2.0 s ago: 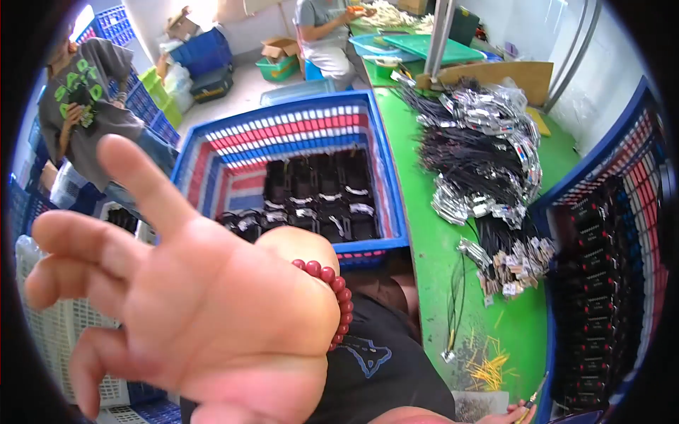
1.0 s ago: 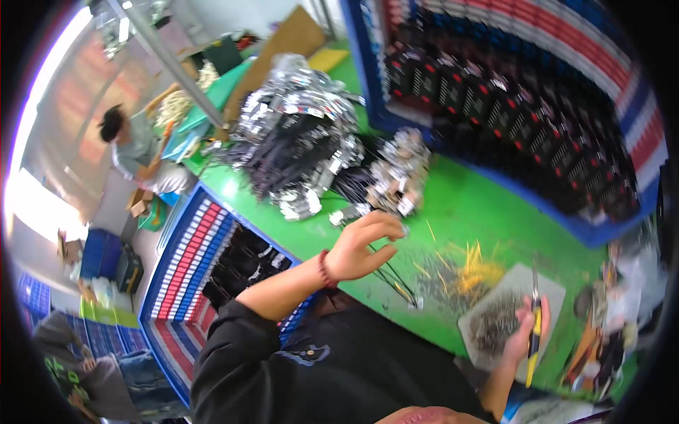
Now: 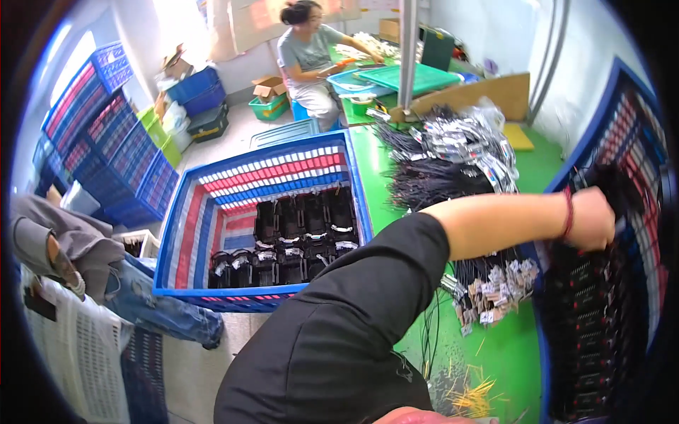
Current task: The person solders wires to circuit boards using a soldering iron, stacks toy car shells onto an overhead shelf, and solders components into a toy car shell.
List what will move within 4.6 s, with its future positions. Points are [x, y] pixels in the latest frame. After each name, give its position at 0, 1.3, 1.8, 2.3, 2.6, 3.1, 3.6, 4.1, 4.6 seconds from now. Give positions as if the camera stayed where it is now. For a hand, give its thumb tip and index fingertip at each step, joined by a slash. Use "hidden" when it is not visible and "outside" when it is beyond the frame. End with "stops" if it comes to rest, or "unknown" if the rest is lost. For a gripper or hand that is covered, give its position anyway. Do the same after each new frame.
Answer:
yellow and black soldering iron: hidden outside [509, 404] [509, 393] [504, 392] [495, 415] [438, 380] [442, 406] [453, 417]
black toy car shell: [605, 201] [505, 402] [499, 370] [501, 367] [498, 371] [501, 361] [489, 368] stops
small circuit board with black wires: [431, 377] [431, 377] [431, 377] [431, 377] [431, 377] [431, 377] [435, 370] [443, 389] [445, 393]
left hand: [597, 247]/[595, 242] [426, 339]/[435, 339] [443, 278]/[455, 268] [461, 351]/[479, 347] [488, 358]/[501, 353] [472, 357]/[476, 359] [479, 345]/[484, 348] [450, 384]/[452, 381] [447, 387]/[450, 386]
right hand: [516, 414]/[530, 406] outside/[524, 423] [514, 393]/[520, 388] [511, 384]/[515, 379] [507, 384]/[511, 379] [499, 394]/[507, 396] [432, 376]/[444, 371] [437, 394]/[454, 396] [452, 396]/[464, 401]

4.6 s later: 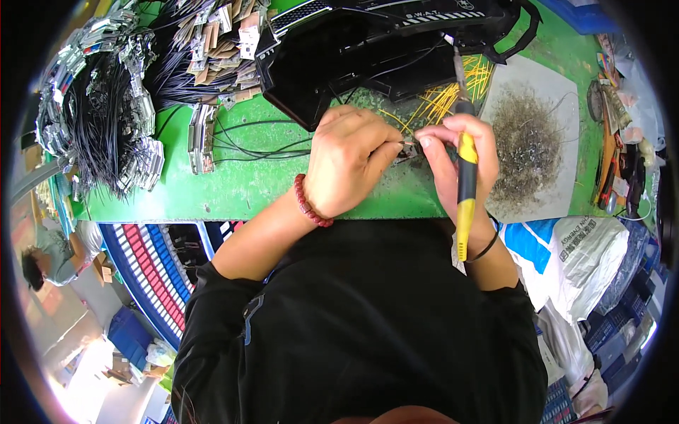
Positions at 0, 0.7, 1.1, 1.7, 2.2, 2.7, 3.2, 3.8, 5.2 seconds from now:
yellow and black soldering iron: [467, 154] [471, 162] [461, 167] [475, 168] [460, 163] [445, 156] [457, 169] [432, 163] [581, 216]
small circuit board with black wires: [408, 148] [401, 154] [397, 154] [395, 155] [390, 160] [385, 164] [391, 165] [388, 163] [417, 168]
left hand: [395, 146]/[394, 142] [394, 143]/[392, 143] [394, 142]/[390, 141] [393, 139]/[390, 138] [394, 145]/[391, 143] [395, 148]/[392, 144] [396, 149]/[393, 144] [391, 147]/[389, 142] [381, 150]/[379, 151]
right hand: [421, 140]/[443, 122] [428, 149]/[443, 138] [422, 153]/[435, 142] [433, 150]/[450, 139] [427, 145]/[435, 130] [409, 148]/[415, 132] [420, 148]/[434, 141] [416, 157]/[414, 144] [588, 230]/[581, 179]

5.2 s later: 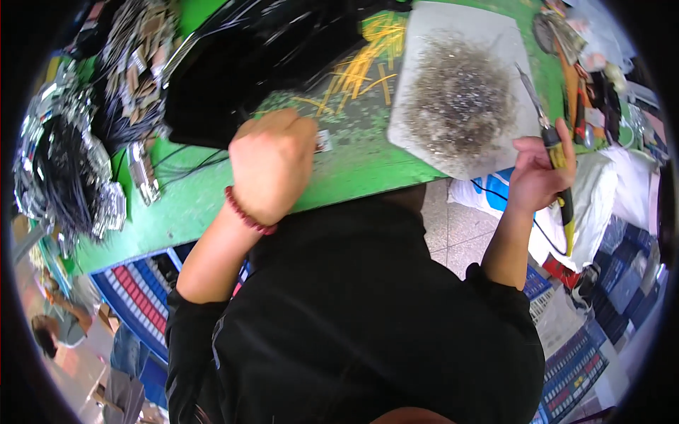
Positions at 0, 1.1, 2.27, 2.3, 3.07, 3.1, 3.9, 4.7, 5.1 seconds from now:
yellow and black soldering iron: [554, 154] [538, 148] [432, 164] [432, 164] [426, 163] stops
right hand: [565, 167]/[545, 115] [527, 128]/[531, 128] [417, 154]/[419, 142] [417, 153]/[419, 142] [396, 151]/[406, 142] [396, 151]/[406, 142] [406, 149]/[414, 141] [393, 154]/[405, 143] [393, 152]/[403, 142]

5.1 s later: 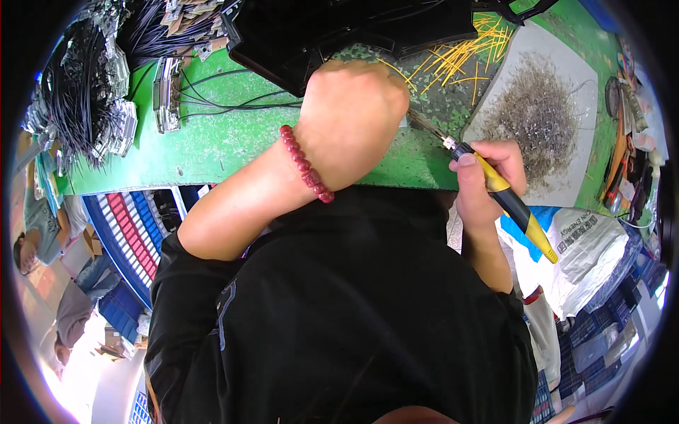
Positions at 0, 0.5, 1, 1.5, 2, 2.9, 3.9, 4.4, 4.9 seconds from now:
yellow and black soldering iron: [488, 177] [486, 175] [493, 176] [464, 162] [431, 158] [436, 150] [494, 167] [500, 174] [507, 174]
left hand: [386, 102]/[377, 104] [385, 102]/[376, 103] [385, 102]/[376, 103] [385, 103]/[380, 104] [381, 104]/[377, 106] [381, 124]/[375, 126] [375, 118]/[372, 122] [375, 122]/[372, 123] [372, 115]/[372, 117]
right hand: [461, 153]/[473, 148] [460, 152]/[472, 146] [476, 161]/[491, 150] [435, 155]/[431, 144] [417, 156]/[407, 145] [424, 148]/[411, 134] [465, 148]/[473, 143] [475, 154]/[482, 147] [469, 163]/[489, 123]

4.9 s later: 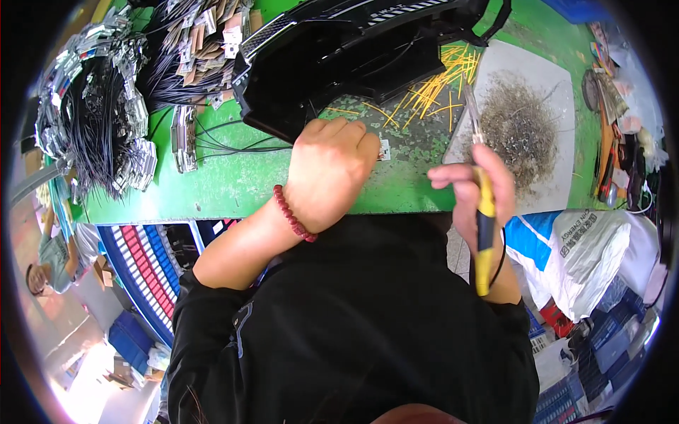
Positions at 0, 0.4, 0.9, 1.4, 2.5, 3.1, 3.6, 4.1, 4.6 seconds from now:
yellow and black soldering iron: [483, 188] [442, 165] [436, 167] [431, 166] [480, 172] [473, 167] stops
small circuit board with black wires: [383, 149] [395, 143] [395, 137] [411, 136] [398, 133] [398, 133] [398, 133] [398, 133] hidden
left hand: [363, 152]/[363, 154] [380, 150]/[378, 141] [376, 148]/[374, 147] [392, 108]/[413, 95] [383, 150]/[382, 144] [397, 157]/[396, 152] [399, 158]/[398, 154] [401, 161]/[396, 158] [404, 164]/[397, 162]
right hand: [448, 184]/[462, 146] [405, 149]/[419, 136] [416, 157]/[417, 153] [414, 162]/[410, 152] [432, 162]/[456, 142] [425, 158]/[450, 131] [421, 162]/[445, 134] [421, 170]/[444, 140] [417, 176]/[445, 144]

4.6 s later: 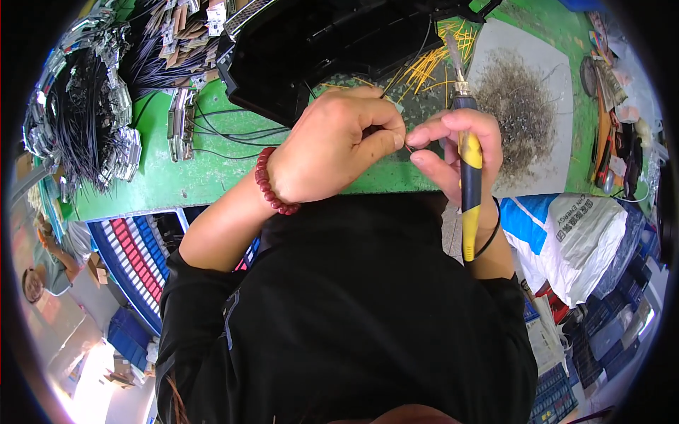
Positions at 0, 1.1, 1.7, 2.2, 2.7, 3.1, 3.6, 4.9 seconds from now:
yellow and black soldering iron: [469, 146] [554, 176] [551, 162] [489, 191] [476, 183] [476, 182] [478, 181] [454, 127]
small circuit board with black wires: hidden [392, 114] [391, 113] [395, 114] [394, 117] [394, 117] [395, 118] [407, 121]
left hand: [398, 140]/[390, 138] [373, 119]/[370, 119] [372, 122]/[371, 120] [377, 113]/[373, 115] [380, 113]/[375, 112] [380, 112]/[374, 113] [381, 113]/[374, 114] [388, 118]/[383, 110]
right hand: [412, 153]/[442, 118] [553, 161]/[555, 151] [548, 146]/[551, 142] [481, 179]/[486, 166] [458, 172]/[465, 159] [458, 171]/[465, 160] [459, 169]/[465, 158] [413, 129]/[414, 118]

